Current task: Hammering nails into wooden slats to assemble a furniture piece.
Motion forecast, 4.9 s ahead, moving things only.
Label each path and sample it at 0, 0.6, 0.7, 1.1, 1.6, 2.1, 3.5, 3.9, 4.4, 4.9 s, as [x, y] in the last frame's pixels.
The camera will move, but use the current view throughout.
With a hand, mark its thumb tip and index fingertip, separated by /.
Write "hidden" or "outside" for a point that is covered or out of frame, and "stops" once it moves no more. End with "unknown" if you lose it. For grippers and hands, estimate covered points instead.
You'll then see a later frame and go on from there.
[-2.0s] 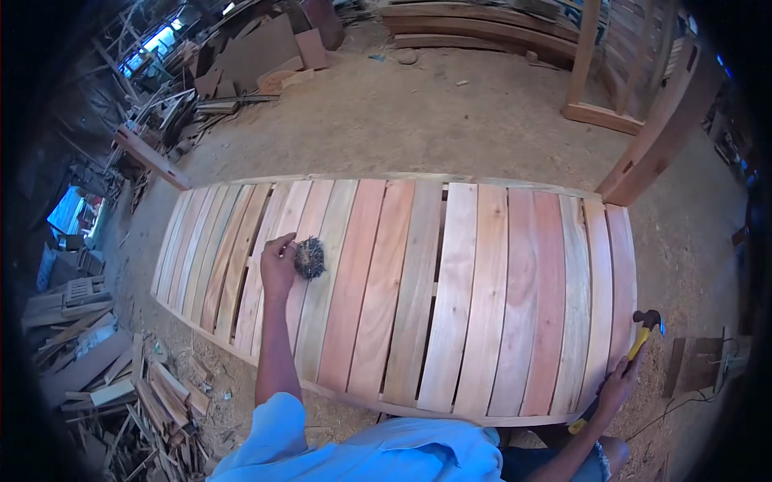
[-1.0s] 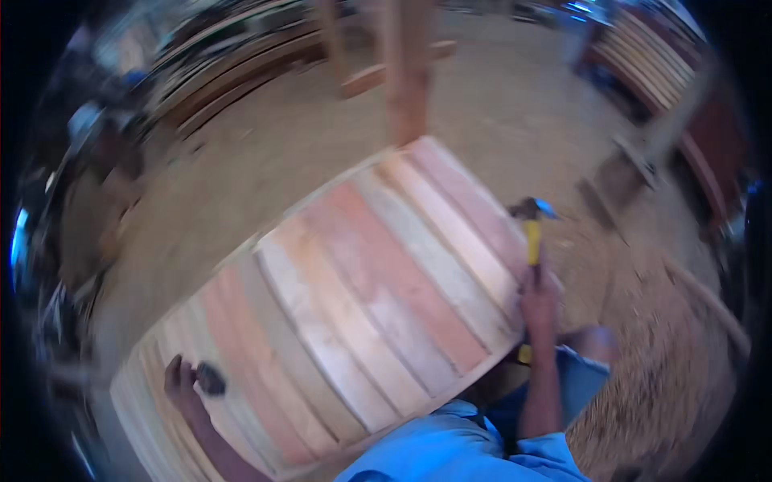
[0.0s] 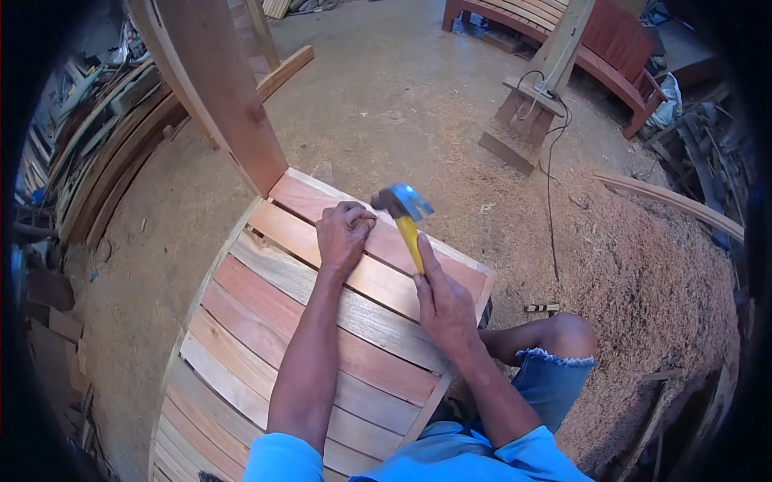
claw hammer with yellow and black handle: [413, 241] [478, 217] [401, 242] [407, 241] [403, 222] [412, 232] [428, 236] [420, 241] [410, 246] [412, 236]
left hand: [371, 223]/[369, 218] [351, 215]/[351, 193] [349, 215]/[348, 193] [346, 218]/[345, 193] [214, 378]/[193, 369] [219, 480]/[211, 479] [216, 479]/[213, 478] outside outside [178, 454]/[175, 447]
right hand: [419, 282]/[427, 238] [440, 266]/[466, 215] [421, 266]/[428, 223] [423, 267]/[425, 230] [413, 261]/[415, 219] [429, 262]/[425, 239] [438, 251]/[435, 226] [426, 250]/[415, 221] [418, 265]/[417, 231] [423, 266]/[422, 225]

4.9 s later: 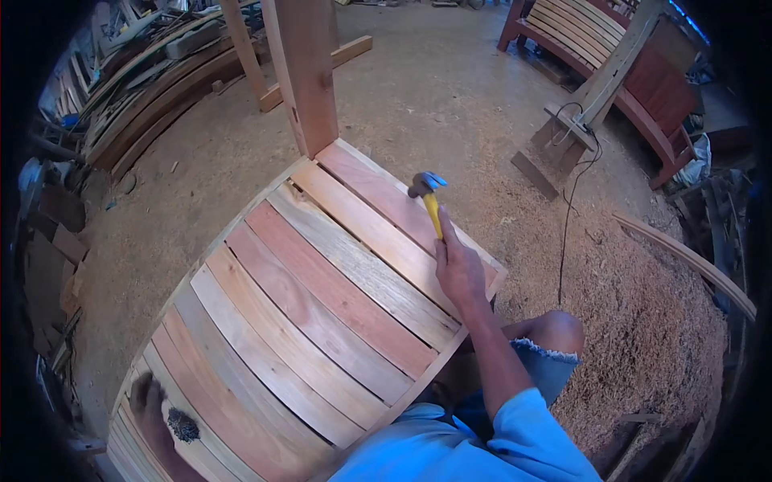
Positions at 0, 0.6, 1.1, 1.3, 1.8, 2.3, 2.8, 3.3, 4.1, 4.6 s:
claw hammer with yellow and black handle: [434, 217] [433, 251] [421, 228] [487, 190] [472, 181] [465, 212] [410, 248] [417, 285] [421, 278] [429, 274]
left hand: [154, 386]/[153, 378] [385, 212]/[386, 206] [389, 215]/[389, 209] [371, 207]/[369, 189] [367, 205]/[353, 182] unknown
right hand: [439, 246]/[446, 209] [433, 285]/[448, 245] [424, 264]/[436, 222] [464, 244]/[504, 195] [456, 230]/[493, 181] [443, 246]/[460, 203] [410, 279]/[422, 242] [411, 293]/[423, 259] [416, 287]/[425, 252] [424, 282]/[435, 249]

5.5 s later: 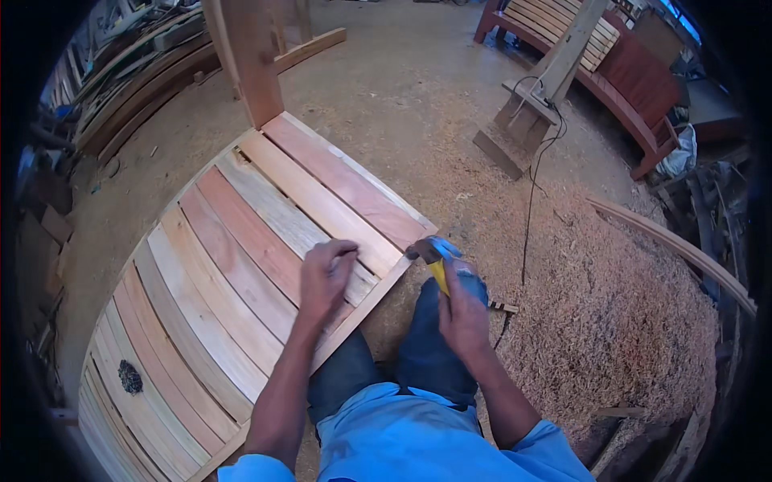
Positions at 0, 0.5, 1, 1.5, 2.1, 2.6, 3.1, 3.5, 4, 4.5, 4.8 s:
claw hammer with yellow and black handle: [440, 277] [438, 274] [420, 272] [456, 315] [451, 309] [455, 304] [460, 307] [461, 304] [461, 304] [448, 265] [439, 260]
small metal nail: [357, 252] [395, 255] [388, 252] hidden hidden hidden hidden hidden hidden hidden hidden
left hand: [347, 258]/[348, 249] [388, 259]/[388, 252] [388, 259]/[387, 255] [359, 270]/[363, 225] [355, 273]/[364, 228] [365, 277]/[365, 228] [373, 274]/[341, 208] [374, 277]/[343, 210] [372, 273]/[344, 210] [364, 258]/[343, 213] [364, 257]/[343, 213]
right hand: [443, 296]/[452, 259] [438, 301]/[447, 264] [430, 300]/[433, 263] [452, 331]/[465, 304] [449, 325]/[460, 298] [450, 318]/[464, 290] [456, 316]/[468, 288] [458, 314]/[470, 285] [456, 316]/[469, 287] [444, 279]/[457, 249] [442, 282]/[450, 246]

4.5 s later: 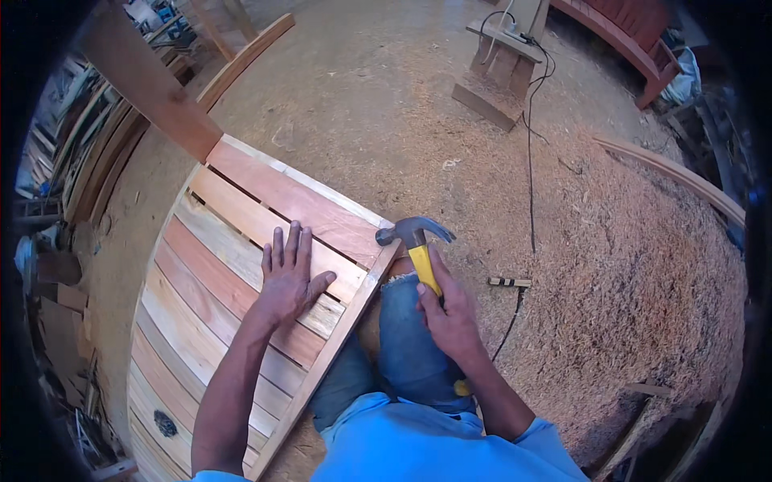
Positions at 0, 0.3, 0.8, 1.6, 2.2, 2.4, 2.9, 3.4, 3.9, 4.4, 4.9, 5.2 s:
claw hammer with yellow and black handle: [426, 272] [404, 280] [398, 294] [403, 295] [423, 306] [408, 305] [391, 321] [404, 330] [442, 331] [393, 341] [368, 334] [422, 340]
small metal nail: hidden hidden hidden hidden hidden hidden [166, 414] [204, 376] [293, 292] [338, 307] [333, 305] [343, 307]
left hand: [334, 275]/[305, 229] [334, 274]/[304, 229] [339, 272]/[309, 227] [342, 267]/[312, 223] [252, 313]/[241, 300] [159, 423]/[153, 422] [166, 419]/[165, 417] [163, 408]/[155, 400] [290, 299]/[291, 289] [335, 313]/[334, 303] [335, 315]/[333, 306] [338, 315]/[339, 309]
right hand: [423, 290]/[435, 250] [412, 304]/[414, 262] [402, 321]/[400, 289] [418, 314]/[411, 286] [424, 320]/[426, 286] [406, 335]/[420, 305] [393, 338]/[387, 305] [407, 354]/[415, 350] [441, 348]/[453, 312] [399, 361]/[395, 325] [390, 361]/[381, 335] [425, 362]/[428, 335]

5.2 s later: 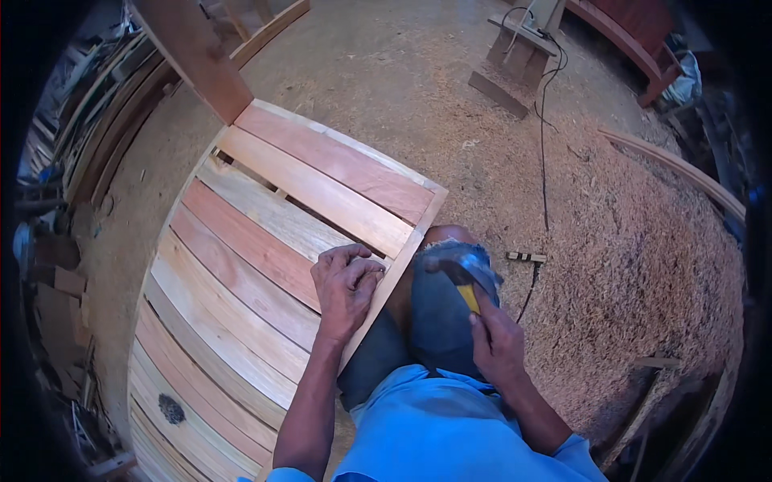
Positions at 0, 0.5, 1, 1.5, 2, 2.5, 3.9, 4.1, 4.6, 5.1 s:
claw hammer with yellow and black handle: [468, 296] [420, 376] [410, 376] [414, 380] [414, 380] [414, 380] [416, 382] [412, 383] [420, 361] [458, 331]
left hand: [378, 276]/[379, 270] [254, 213]/[220, 211] [247, 183]/[214, 183] [231, 165]/[195, 178] [231, 169]/[204, 171] [321, 256]/[318, 212] [342, 291]/[337, 235] stops
right hand: [471, 320]/[476, 289] [416, 387]/[405, 370] [397, 387]/[390, 376] [368, 298]/[381, 259] [381, 276]/[389, 266] [401, 293]/[418, 267] [395, 400]/[389, 378] [399, 399]/[392, 380] [417, 378]/[417, 360] [460, 350]/[452, 332]

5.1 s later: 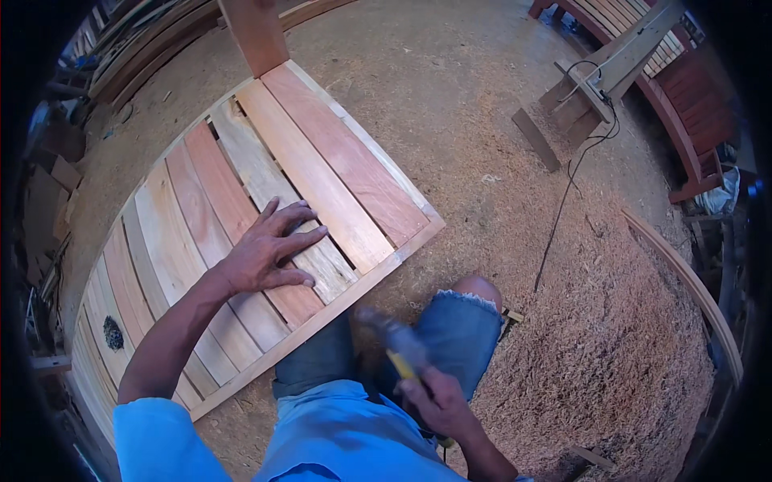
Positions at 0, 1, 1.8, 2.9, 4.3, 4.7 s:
claw hammer with yellow and black handle: [404, 368] [458, 322] [429, 321] [402, 320] [358, 322] [344, 334]
left hand: [310, 288]/[324, 232] [314, 284]/[326, 228] [310, 284]/[322, 229] [321, 277]/[332, 223] [104, 341]/[103, 338] [127, 317]/[126, 306]
right hand: [400, 386]/[400, 365] [455, 333]/[478, 293] [426, 334]/[444, 297] [394, 339]/[398, 320] [374, 340]/[372, 303] [365, 356]/[357, 322]

